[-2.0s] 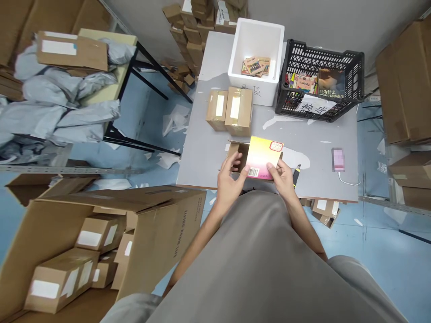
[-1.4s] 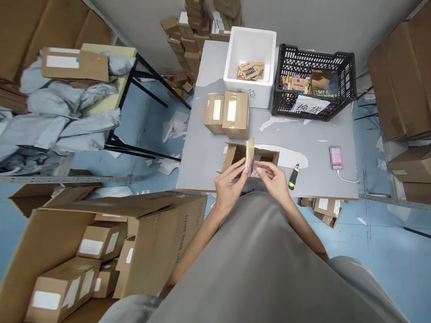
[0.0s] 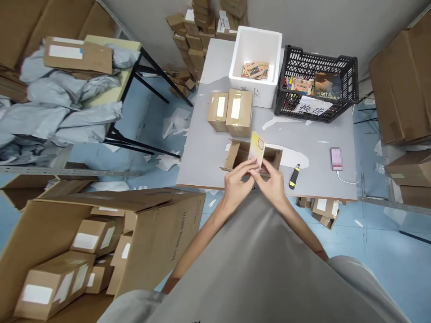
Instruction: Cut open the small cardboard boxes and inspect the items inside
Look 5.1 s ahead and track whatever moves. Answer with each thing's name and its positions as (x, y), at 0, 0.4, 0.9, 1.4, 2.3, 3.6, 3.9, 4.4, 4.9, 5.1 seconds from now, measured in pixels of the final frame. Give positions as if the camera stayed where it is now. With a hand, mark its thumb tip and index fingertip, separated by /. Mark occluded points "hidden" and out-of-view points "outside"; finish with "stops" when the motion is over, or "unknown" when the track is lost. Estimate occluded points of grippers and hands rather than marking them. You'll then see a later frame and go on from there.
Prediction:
yellow and pink card pack: (257, 151) (253, 158) (251, 168) (250, 163) (259, 155) (254, 159) (255, 147) (261, 65) stops
open cardboard box: (253, 157) (253, 157) (253, 157) (253, 157) (253, 157) (253, 157) (253, 157) (253, 157) (252, 161) (255, 166)
left hand: (258, 170)/(258, 166) (245, 162)/(245, 161) (245, 165)/(240, 165) (236, 160)/(236, 154) (266, 171)/(270, 166) (245, 161)/(245, 156) (250, 154)/(248, 143) (215, 116)/(214, 116) (234, 162)/(230, 162) (235, 173)/(232, 170)
right hand: (252, 169)/(253, 159) (263, 163)/(257, 160) (262, 164)/(258, 163) (264, 163)/(258, 160) (260, 163)/(253, 159) (257, 163)/(257, 159) (256, 153)/(258, 147) (285, 129)/(286, 129) (270, 165)/(271, 162) (270, 172)/(271, 163)

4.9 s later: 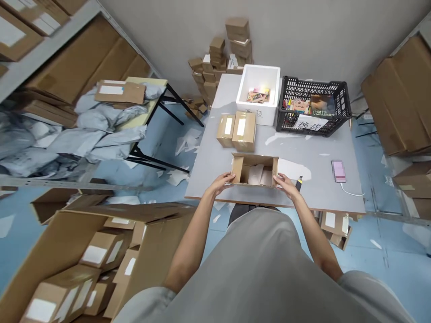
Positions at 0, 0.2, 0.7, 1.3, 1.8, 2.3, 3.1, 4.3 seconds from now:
open cardboard box: (255, 171) (258, 176) (282, 214) (334, 272) (408, 268) (341, 204) (341, 204) hidden
left hand: (238, 173)/(235, 174) (239, 183)/(237, 182) (256, 216)/(250, 204) (307, 262)/(300, 247) (384, 246)/(378, 238) (394, 225)/(384, 219) (276, 250)/(274, 245) (78, 295)/(102, 287)
right hand: (272, 175)/(274, 173) (273, 182)/(273, 174) (296, 218)/(297, 202) (352, 292)/(347, 273) (415, 295)/(403, 280) (421, 270)/(409, 263) (319, 230)/(314, 223) (98, 251)/(118, 244)

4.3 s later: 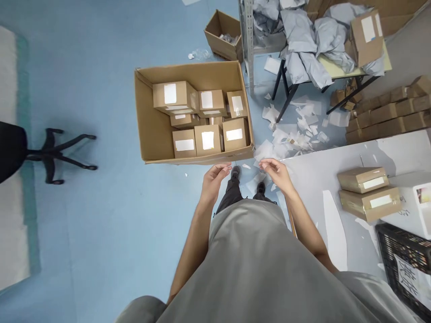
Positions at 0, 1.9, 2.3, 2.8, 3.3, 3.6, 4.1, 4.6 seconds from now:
small taped cardboard box: (364, 179) (355, 175) (321, 186) (310, 210) (313, 215) (310, 215) (313, 212) (318, 220)
left hand: (230, 168)/(228, 169) (347, 188)/(351, 176) (310, 194)/(317, 187) (298, 208)/(310, 193) (309, 204)/(309, 194) (302, 202)/(304, 199) (304, 205)/(304, 199) (318, 209)/(314, 202)
right hand: (262, 164)/(259, 163) (347, 241)/(334, 233) (336, 235)/(330, 229) (310, 235)/(312, 229) (319, 234)/(317, 233) (319, 233)/(317, 230) (314, 230)/(311, 227) (330, 245)/(325, 236)

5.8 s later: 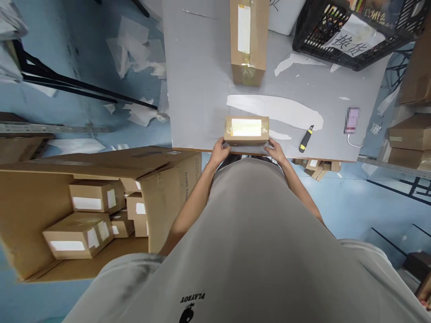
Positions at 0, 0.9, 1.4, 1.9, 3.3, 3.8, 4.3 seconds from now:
small taped cardboard box: (246, 130) (246, 128) (246, 128) (246, 133) (246, 121) (261, 121) (261, 121)
left hand: (231, 148)/(232, 138) (228, 136)/(228, 136) (222, 124)/(223, 123) (222, 133)/(226, 137) (220, 123)/(225, 127) (236, 122)/(235, 121) (250, 127)/(249, 125)
right hand: (261, 146)/(262, 135) (263, 146)/(260, 139) (266, 133)/(265, 127) (268, 140)/(266, 136) (261, 130)/(263, 122) (273, 127)/(274, 125) (269, 126)/(268, 117)

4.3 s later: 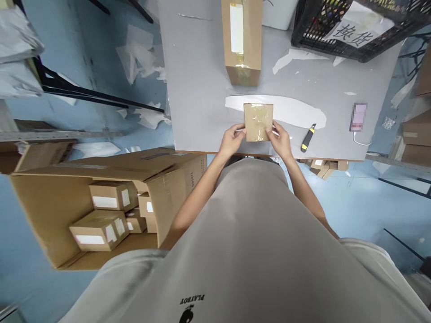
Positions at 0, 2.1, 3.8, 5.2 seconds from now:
small taped cardboard box: (259, 122) (245, 134) (263, 132) (248, 127)
left hand: (247, 129)/(248, 126) (227, 139)/(228, 134) (242, 131)/(243, 137) (228, 124)/(229, 127)
right hand: (265, 128)/(266, 118) (257, 139)/(256, 134) (273, 139)/(277, 130) (271, 126)/(269, 126)

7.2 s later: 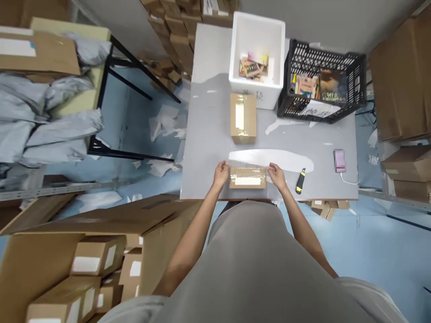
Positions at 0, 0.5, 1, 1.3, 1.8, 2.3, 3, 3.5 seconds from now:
larger taped cardboard box: (243, 118) (236, 119) (224, 116) stops
black and yellow utility knife: (300, 180) (300, 180) (300, 180) (300, 179) (296, 178) (252, 184) (234, 182) (234, 182)
left hand: (228, 162)/(227, 161) (233, 135)/(230, 133) (220, 138)/(215, 134) (226, 173)/(225, 169) (234, 180)/(231, 171) (236, 184)/(235, 174) (238, 183)/(238, 171) (239, 183)/(238, 172)

